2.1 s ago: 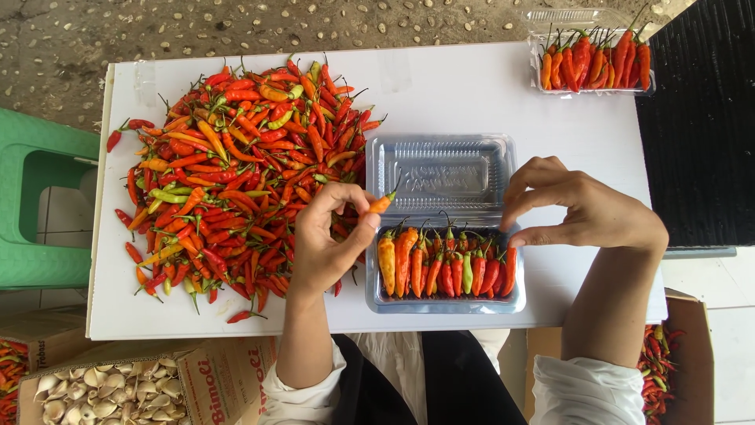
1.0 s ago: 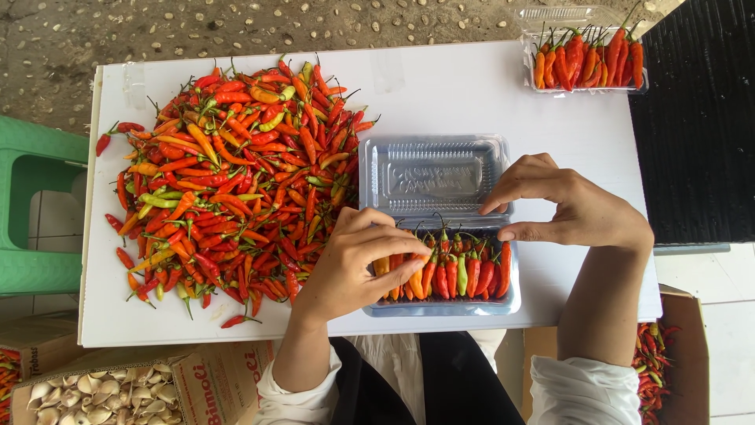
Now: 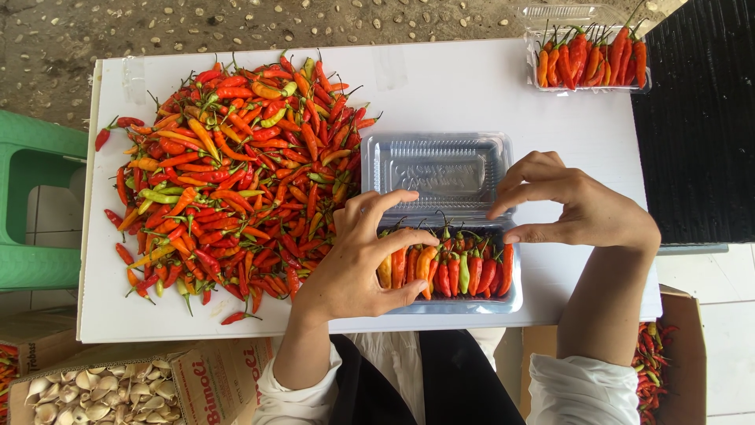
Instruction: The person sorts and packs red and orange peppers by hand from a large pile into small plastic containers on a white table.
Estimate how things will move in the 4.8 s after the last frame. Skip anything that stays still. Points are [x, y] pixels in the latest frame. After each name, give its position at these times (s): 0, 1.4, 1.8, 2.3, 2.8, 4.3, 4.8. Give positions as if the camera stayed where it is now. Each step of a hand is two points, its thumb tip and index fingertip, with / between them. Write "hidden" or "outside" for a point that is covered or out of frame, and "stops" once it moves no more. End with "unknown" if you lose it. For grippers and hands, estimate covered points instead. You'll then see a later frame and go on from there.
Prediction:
small red chili pepper: hidden hidden hidden hidden [244, 180] [322, 201] [338, 206]
slim red chili pepper: hidden hidden hidden hidden hidden [367, 176] [488, 240]
left hand: [425, 285]/[433, 245] [212, 192]/[201, 168] [244, 181]/[233, 164] [244, 184]/[238, 177] [246, 188]/[241, 176] [313, 188]/[321, 179] [323, 198]/[329, 190]
right hand: [513, 246]/[489, 219] [466, 193]/[453, 178] [353, 170]/[358, 166] [274, 170]/[259, 166] [261, 163]/[264, 165] [376, 160]/[359, 160] [519, 237]/[499, 220]

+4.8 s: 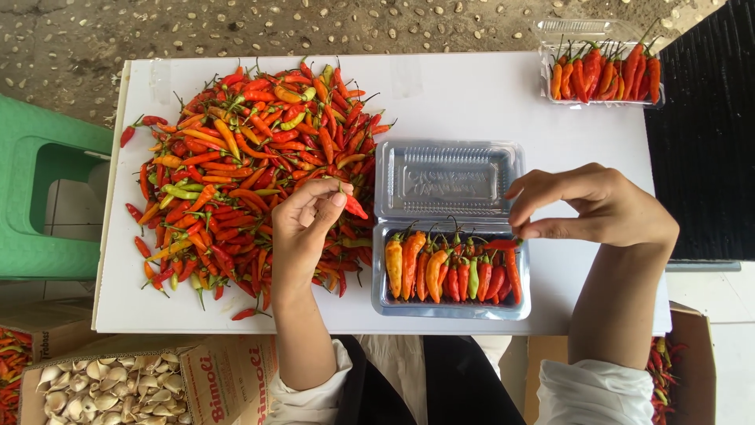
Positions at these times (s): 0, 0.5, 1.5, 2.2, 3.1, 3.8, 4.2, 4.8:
small red chili pepper: [354, 207] [354, 203] [472, 297] hidden hidden hidden hidden hidden
slim red chili pepper: [501, 244] [497, 263] hidden hidden hidden hidden hidden hidden
left hand: [340, 198]/[346, 190] [338, 194]/[342, 186] [469, 288]/[472, 281] [495, 259]/[518, 257] [391, 239]/[402, 232] [382, 204]/[374, 163] [384, 205]/[376, 162] [382, 204]/[384, 194]
right hand: [531, 242]/[512, 224] [500, 263]/[483, 261] [509, 224]/[494, 208] [506, 226]/[489, 207] [500, 250]/[480, 235] [513, 149]/[506, 137] [507, 154]/[509, 137] [527, 143]/[530, 128]

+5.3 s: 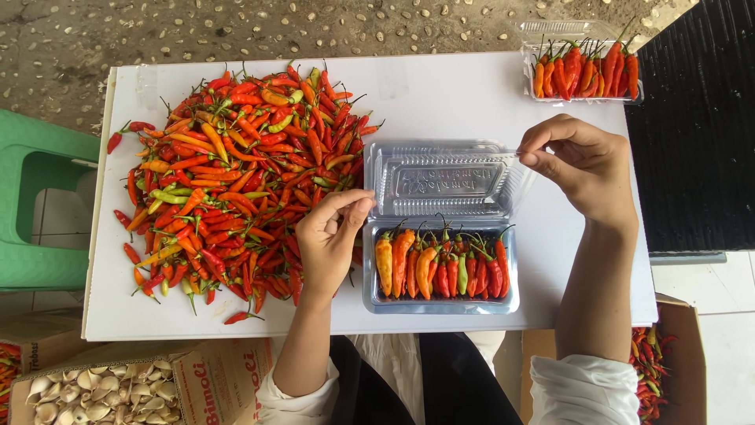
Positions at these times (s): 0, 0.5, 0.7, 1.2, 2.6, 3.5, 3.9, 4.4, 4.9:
left hand: [366, 205]/[369, 194] [364, 201]/[362, 172] [365, 197]/[356, 163] [371, 174]/[373, 147] [369, 172]/[374, 151] [367, 172]/[372, 151] [366, 170]/[371, 151] [375, 179]/[366, 157] [391, 255]/[381, 249]
right hand: [525, 158]/[529, 149] [523, 161]/[527, 147] [521, 155]/[524, 153] [532, 157]/[528, 149] [543, 174]/[531, 167] [552, 184]/[540, 182] [538, 193]/[547, 179] [530, 185]/[521, 172] [519, 275]/[517, 265]

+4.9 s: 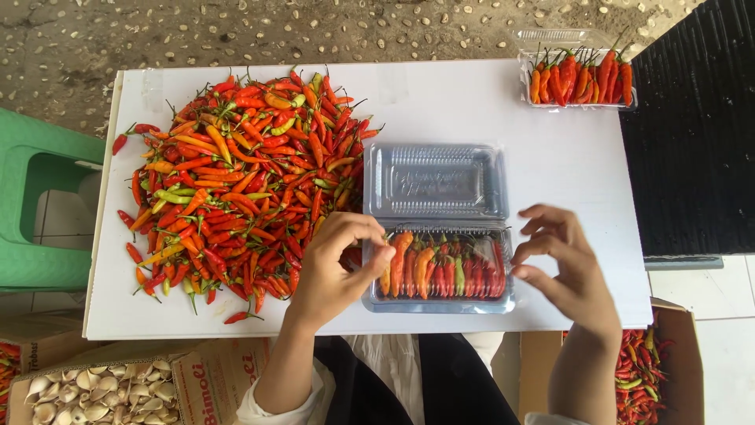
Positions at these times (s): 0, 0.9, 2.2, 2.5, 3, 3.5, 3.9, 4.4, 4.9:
clear clamshell container with mixed-color peppers: [440, 266] [440, 265] [444, 267] [449, 272] [539, 162] [663, 41] [731, 56] [739, 35] [625, 52]
left hand: [391, 252]/[381, 247] [411, 285]/[399, 230] [420, 285]/[398, 232] [417, 297]/[416, 241] [512, 156]/[476, 104] [556, 6]/[540, 39] [534, 27]/[534, 31] [541, 84]/[544, 69] [543, 59]/[535, 56]
right hand: [517, 273]/[515, 264] [496, 286]/[526, 203] [499, 291]/[548, 210] [495, 297]/[506, 233] [596, 200]/[600, 136] [717, 51]/[703, 58] outside outside [663, 44]/[662, 58]

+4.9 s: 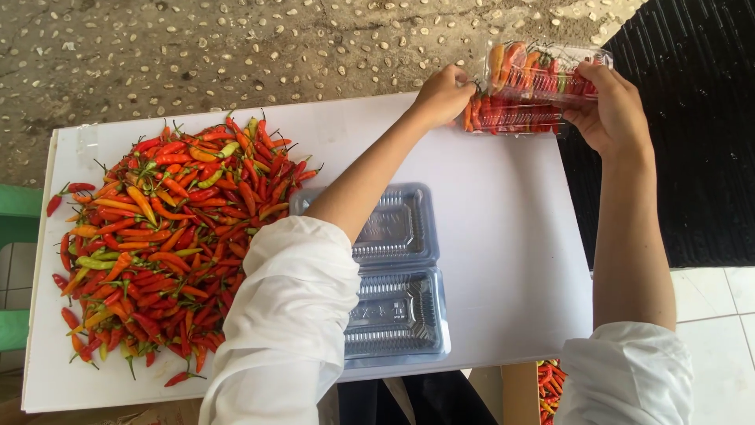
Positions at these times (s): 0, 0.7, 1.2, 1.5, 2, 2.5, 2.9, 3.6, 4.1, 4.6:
clear clamshell container with mixed-color peppers: [547, 73] [520, 95] [521, 95] [520, 93] [523, 94] [523, 93] [521, 93] [489, 104] stops
left hand: [473, 84]/[468, 80] [482, 55]/[467, 87] [480, 60]/[442, 58] [476, 53]/[439, 63] [477, 37]/[446, 58] [469, 36]/[460, 67] [447, 26]/[438, 44] [278, 219]/[313, 184] [210, 271]/[214, 253] [230, 270]/[232, 261]
right hand: [579, 65]/[580, 78] [555, 73]/[555, 88] [555, 75]/[555, 87] [559, 67]/[562, 88] [623, 47]/[585, 50] [633, 56]/[577, 65] [629, 66]/[586, 70] [557, 132]/[547, 131] [275, 271]/[263, 261] [261, 245]/[267, 239]

